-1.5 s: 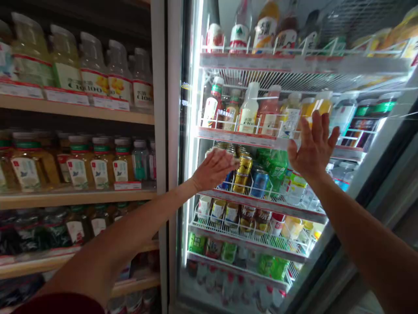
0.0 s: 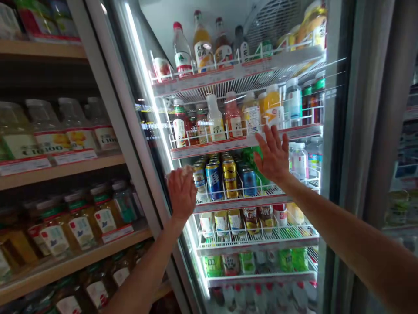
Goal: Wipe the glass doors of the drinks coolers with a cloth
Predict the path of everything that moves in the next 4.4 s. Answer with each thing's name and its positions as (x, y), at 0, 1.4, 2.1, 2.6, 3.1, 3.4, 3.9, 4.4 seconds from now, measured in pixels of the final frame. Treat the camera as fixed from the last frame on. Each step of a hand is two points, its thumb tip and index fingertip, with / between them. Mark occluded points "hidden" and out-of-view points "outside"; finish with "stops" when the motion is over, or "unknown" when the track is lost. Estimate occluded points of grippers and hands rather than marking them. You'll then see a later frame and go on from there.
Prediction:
small white cloth: (185, 172) (208, 140) (247, 142) (216, 102) (201, 95) (236, 97) (200, 74) (182, 90)
left hand: (194, 189)/(194, 177) (211, 158)/(216, 145) (235, 153)/(245, 141) (223, 124)/(226, 109) (218, 119)/(219, 102) (235, 117)/(244, 100) (217, 95)/(217, 77) (200, 109)/(195, 91)

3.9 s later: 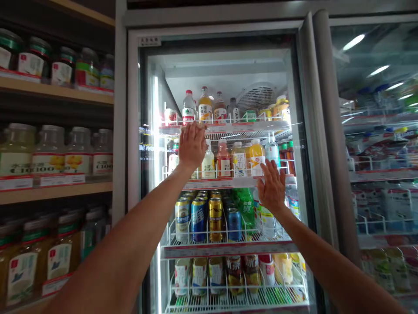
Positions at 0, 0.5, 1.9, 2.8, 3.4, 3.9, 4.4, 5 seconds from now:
small white cloth: (199, 128) (184, 138) (200, 207) (173, 157) (218, 165) (288, 149) (294, 130) (275, 142)
left hand: (211, 144)/(212, 132) (196, 153)/(193, 139) (191, 216)/(201, 208) (186, 180)/(191, 166) (220, 183)/(210, 161) (191, 185)/(182, 167) stops
right hand: (260, 179)/(262, 163) (260, 179)/(261, 163) (259, 179)/(259, 164) (259, 179)/(259, 164) (220, 183)/(216, 164) (275, 153)/(279, 141) (294, 127)/(294, 116) (267, 154)/(271, 139)

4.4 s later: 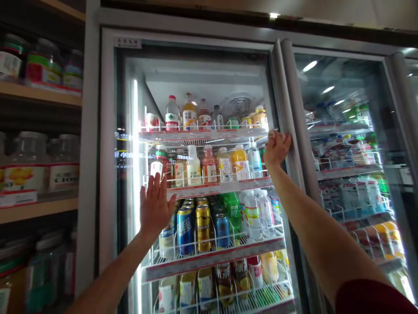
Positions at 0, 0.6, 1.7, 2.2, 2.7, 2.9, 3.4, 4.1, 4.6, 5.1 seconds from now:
small white cloth: (272, 138) (258, 148) (255, 197) (272, 199) (239, 212) (242, 218) (275, 221) (241, 227) (273, 215) (241, 215)
left hand: (176, 195)/(167, 177) (176, 195)/(166, 176) (179, 215)/(172, 198) (184, 225)/(176, 209) unknown
right hand: (272, 135)/(271, 125) (251, 160)/(253, 145) (250, 208)/(253, 194) (259, 211)/(270, 197) (243, 225)/(246, 209) (245, 230)/(246, 215) (262, 233)/(269, 220) (243, 239)/(240, 224) (259, 231)/(265, 217) (243, 237)/(243, 221)

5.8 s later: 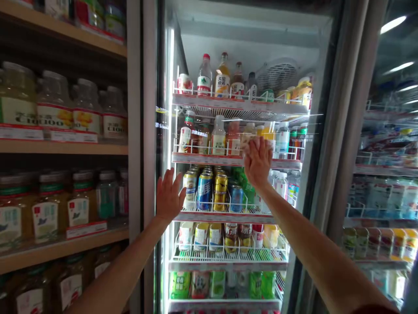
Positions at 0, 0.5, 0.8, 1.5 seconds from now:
small white cloth: (251, 143) (194, 153) (213, 165) (252, 207)
left hand: (185, 189)/(182, 174) (171, 203)/(171, 189) (175, 197)/(175, 182) (196, 189)/(195, 175)
right hand: (240, 168)/(240, 152) (200, 173)/(194, 158) (217, 182)/(210, 169) (262, 202)/(255, 192)

